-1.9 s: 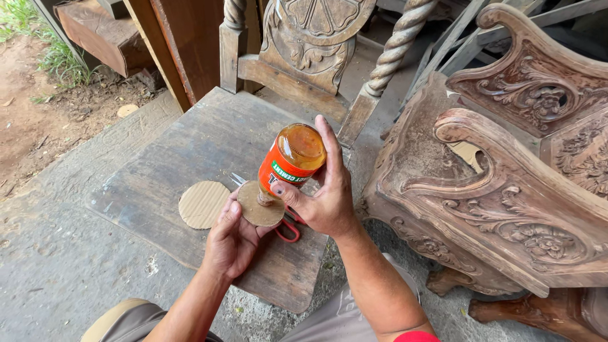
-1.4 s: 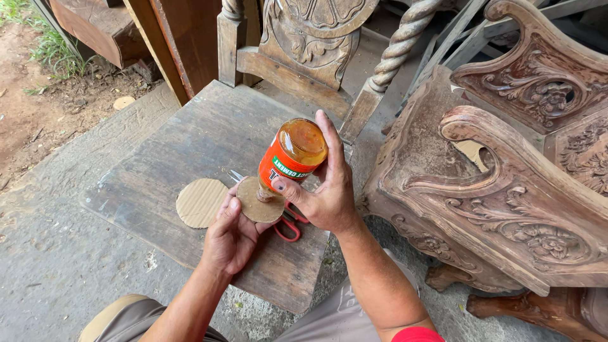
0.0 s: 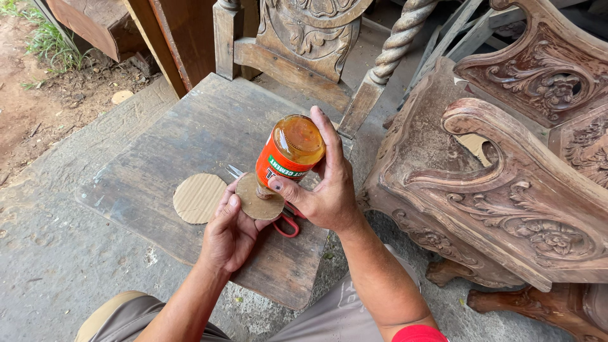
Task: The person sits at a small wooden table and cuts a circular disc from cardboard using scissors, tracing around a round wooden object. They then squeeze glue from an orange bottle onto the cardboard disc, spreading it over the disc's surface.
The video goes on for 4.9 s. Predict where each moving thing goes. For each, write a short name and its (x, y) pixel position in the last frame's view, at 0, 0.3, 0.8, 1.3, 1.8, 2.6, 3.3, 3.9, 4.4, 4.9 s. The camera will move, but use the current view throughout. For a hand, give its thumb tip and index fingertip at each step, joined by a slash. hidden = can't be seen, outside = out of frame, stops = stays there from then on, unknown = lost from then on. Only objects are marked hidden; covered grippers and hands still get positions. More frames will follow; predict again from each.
glue bottle with orange label: (288, 154) (288, 154) (287, 154) (287, 155) (286, 155) (286, 153) (290, 139) (285, 138) stops
round cardboard disc: (259, 197) (259, 196) (259, 196) (260, 197) (259, 196) (258, 196) (262, 179) stops
left hand: (234, 194)/(251, 173) (234, 194)/(251, 174) (235, 194)/(251, 174) (235, 195)/(251, 174) (234, 195)/(251, 174) (235, 195)/(249, 175) (249, 170)/(256, 156) (249, 191)/(225, 156) unknown
right hand: (274, 183)/(316, 111) (273, 183)/(316, 111) (272, 185)/(315, 112) (272, 185)/(315, 112) (271, 184)/(313, 112) (272, 183)/(314, 112) (275, 157)/(311, 102) (274, 151)/(302, 103) (271, 155)/(302, 117) (266, 155)/(299, 116)

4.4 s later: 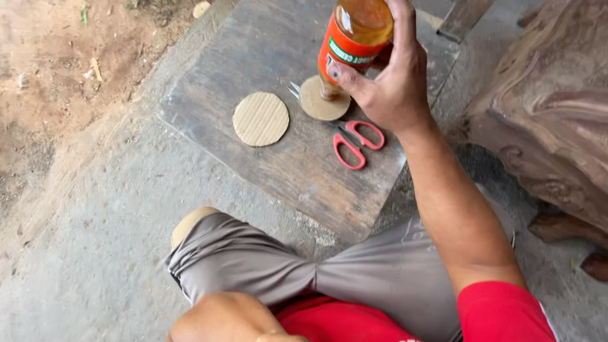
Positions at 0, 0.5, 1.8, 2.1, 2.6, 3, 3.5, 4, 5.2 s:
round cardboard disc: (325, 98) (325, 98) (319, 101) (316, 103) (308, 106) (309, 110) (311, 111) stops
right hand: (333, 63)/outside (327, 63)/outside (345, 76)/outside unknown

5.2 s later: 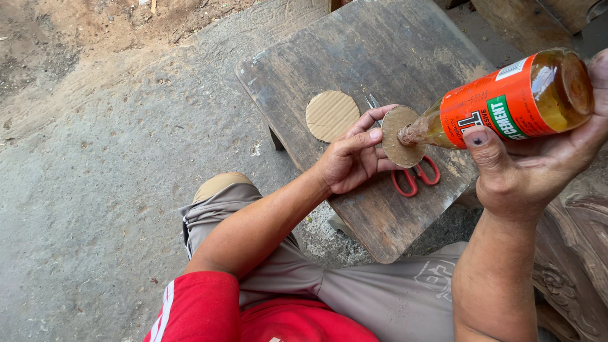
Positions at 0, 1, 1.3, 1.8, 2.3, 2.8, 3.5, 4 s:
glue bottle with orange label: hidden hidden hidden hidden hidden hidden (500, 112) (506, 123)

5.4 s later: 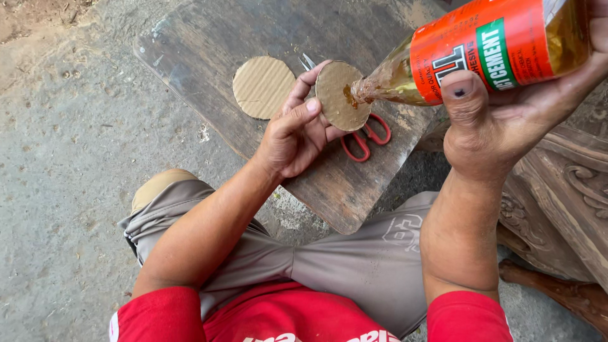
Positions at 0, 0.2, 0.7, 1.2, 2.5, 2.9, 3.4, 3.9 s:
glue bottle with orange label: (475, 52) (471, 50) (445, 49) (434, 47) outside hidden hidden hidden
round cardboard disc: (343, 96) (344, 97) (345, 99) (345, 99) (347, 204) hidden hidden hidden
left hand: (315, 101)/(329, 64) (311, 98)/(328, 68) (312, 93)/(331, 70) (314, 93)/(333, 68) (309, 208)/(332, 156) unknown
right hand: (465, 97)/(604, 15) (464, 96)/(602, 13) (445, 97)/(583, 8) (429, 97)/outside outside unknown

